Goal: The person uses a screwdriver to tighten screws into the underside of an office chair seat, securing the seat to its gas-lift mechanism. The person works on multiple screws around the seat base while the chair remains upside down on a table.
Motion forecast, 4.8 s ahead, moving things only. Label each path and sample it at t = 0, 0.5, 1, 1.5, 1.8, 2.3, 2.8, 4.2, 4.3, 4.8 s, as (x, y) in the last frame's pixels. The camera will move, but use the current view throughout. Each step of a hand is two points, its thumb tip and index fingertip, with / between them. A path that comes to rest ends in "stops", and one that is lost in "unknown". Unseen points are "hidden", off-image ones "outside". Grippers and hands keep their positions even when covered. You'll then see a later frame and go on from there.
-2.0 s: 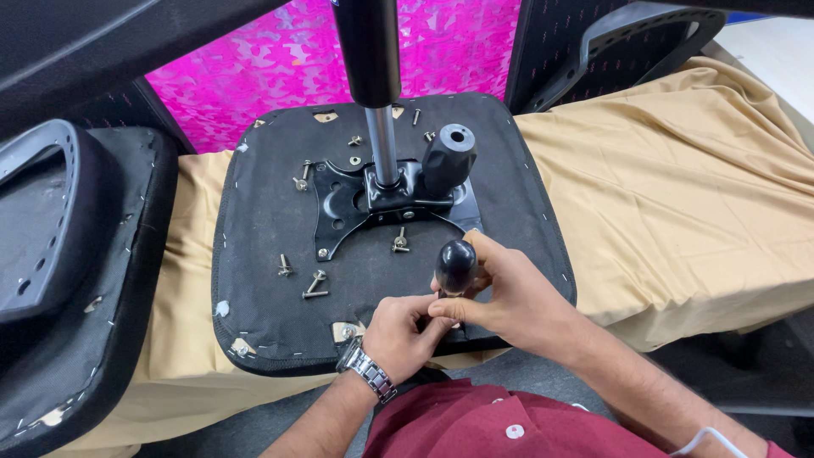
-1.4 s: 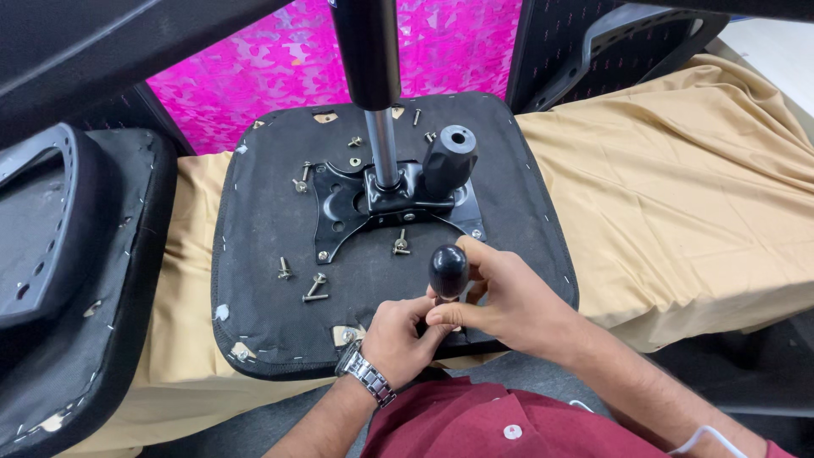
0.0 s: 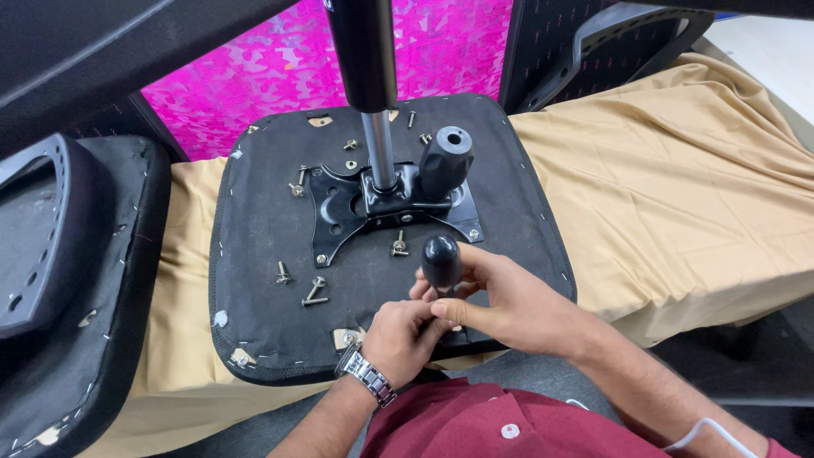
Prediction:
black-handled screwdriver: (441, 268) (450, 288) (440, 270) (448, 276) (447, 276) (444, 271) (452, 277) (461, 274) (454, 270) (452, 279)
right hand: (435, 312)/(424, 287) (434, 325)/(440, 296) (441, 312)/(427, 282) (437, 314)/(443, 283) (429, 313)/(436, 287) (442, 310)/(427, 285) (436, 317)/(441, 286) (443, 321)/(439, 292) (444, 311)/(433, 291) (433, 326)/(444, 295)

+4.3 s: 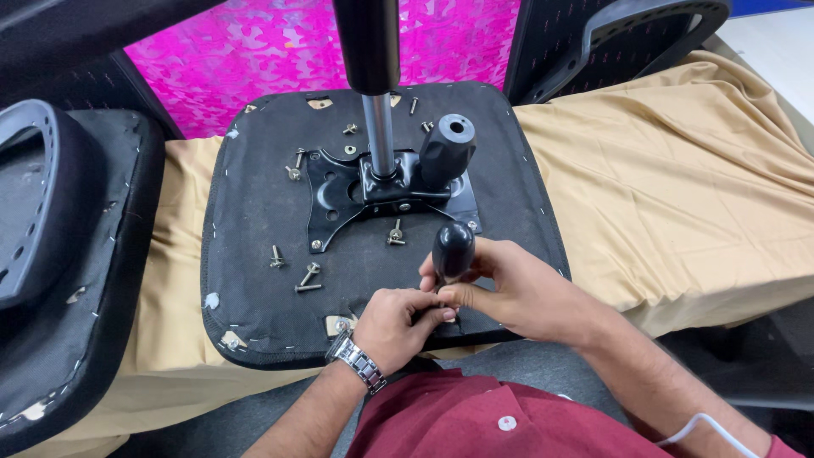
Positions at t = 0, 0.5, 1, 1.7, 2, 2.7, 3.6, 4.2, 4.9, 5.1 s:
black-handled screwdriver: (452, 257) (449, 266) (442, 263) (449, 264) (440, 265) (447, 285) (441, 286) (456, 274) (447, 282) (458, 276)
left hand: (450, 313)/(448, 304) (449, 313)/(453, 308) (449, 316)/(446, 308) (447, 317)/(444, 310) (447, 314)/(444, 307) (438, 316)/(434, 314) (442, 319)/(441, 314) (445, 315)/(449, 310) (451, 322)/(445, 310) (444, 316)/(443, 307)
right hand: (439, 298)/(429, 277) (428, 313)/(440, 282) (429, 302)/(425, 280) (428, 301)/(438, 271) (429, 300)/(427, 274) (425, 323)/(452, 284) (428, 330)/(443, 300) (436, 318)/(435, 302) (437, 325)/(442, 298) (426, 329)/(454, 286)

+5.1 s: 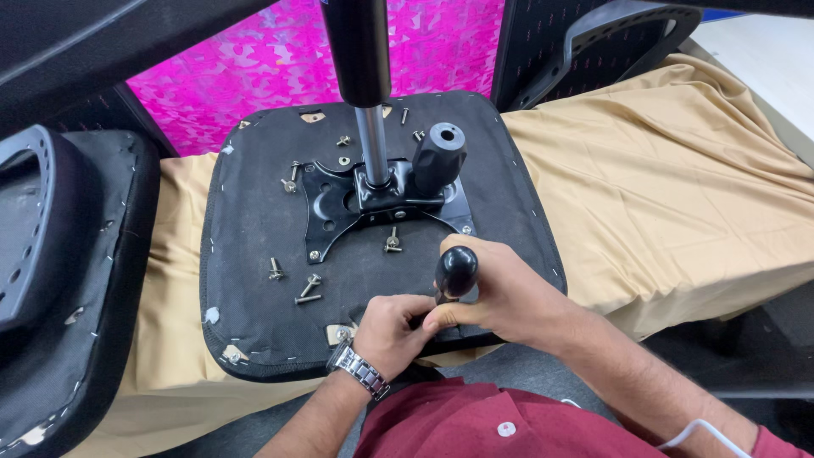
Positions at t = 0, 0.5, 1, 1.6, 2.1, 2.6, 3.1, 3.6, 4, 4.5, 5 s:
black-handled screwdriver: (454, 277) (442, 273) (443, 282) (448, 283) (454, 277) (440, 298) (442, 293) (449, 295) (445, 291) (466, 287) (473, 275)
right hand: (425, 331)/(450, 288) (429, 321)/(450, 283) (424, 325)/(451, 283) (438, 324)/(439, 300) (428, 313)/(456, 287) (428, 335)/(435, 302) (431, 333)/(432, 299) (434, 326)/(438, 301) (423, 323)/(432, 284) (443, 329)/(442, 307) (451, 312)/(449, 289)

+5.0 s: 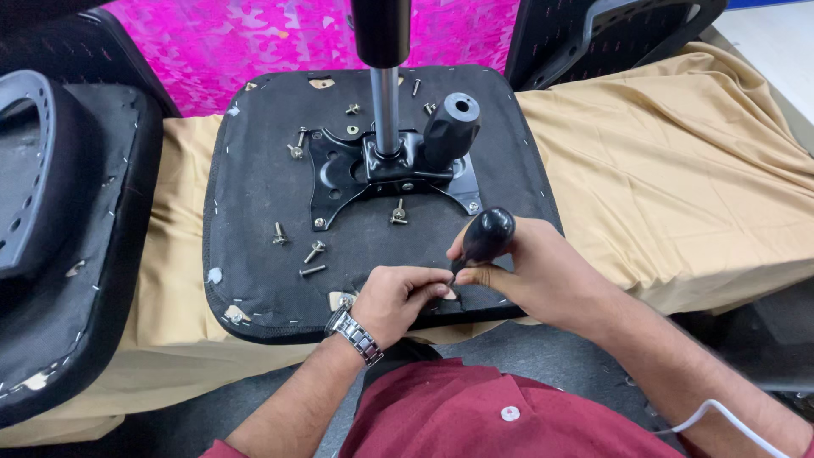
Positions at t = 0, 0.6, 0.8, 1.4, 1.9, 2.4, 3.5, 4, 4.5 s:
black-handled screwdriver: (481, 244) (475, 235) (486, 227) (447, 258) (476, 232) (462, 233) (464, 224) (462, 229) (486, 244)
right hand: (457, 280)/(456, 257) (450, 273)/(460, 251) (459, 266)/(463, 241) (447, 290)/(433, 254) (449, 270)/(442, 226) (434, 282)/(442, 236) (453, 267)/(444, 217) (448, 268)/(445, 233) (435, 279)/(462, 247)

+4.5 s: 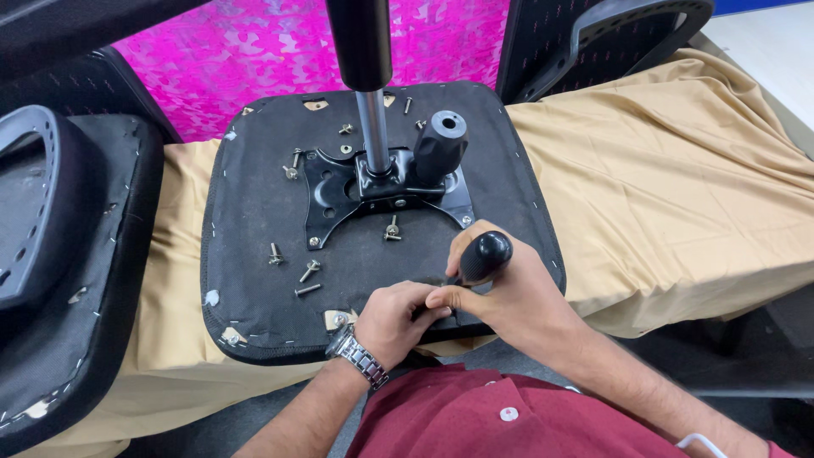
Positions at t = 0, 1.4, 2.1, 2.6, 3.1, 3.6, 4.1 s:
black-handled screwdriver: (481, 262) (464, 267) (472, 267) (474, 255) (476, 253) (473, 259) (469, 249)
right hand: (431, 299)/(457, 266) (435, 302)/(434, 272) (439, 299)/(441, 265) (448, 290)/(447, 254) (442, 289)/(449, 252) (433, 291)/(448, 262) (444, 287)/(452, 253)

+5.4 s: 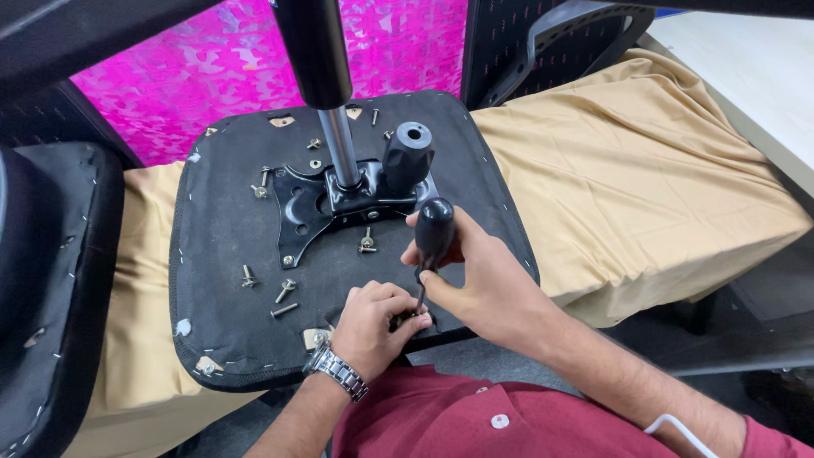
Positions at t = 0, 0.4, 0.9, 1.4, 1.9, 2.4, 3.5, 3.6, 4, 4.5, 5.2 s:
right hand: (413, 274)/(409, 223) (415, 272)/(415, 219) (401, 276)/(414, 229) (406, 281)/(422, 238) (407, 279)/(422, 246) (414, 280)/(416, 241) (412, 281)/(410, 244) (408, 287)/(418, 255) (405, 286)/(415, 245) (404, 293)/(411, 259) (414, 285)/(406, 250)

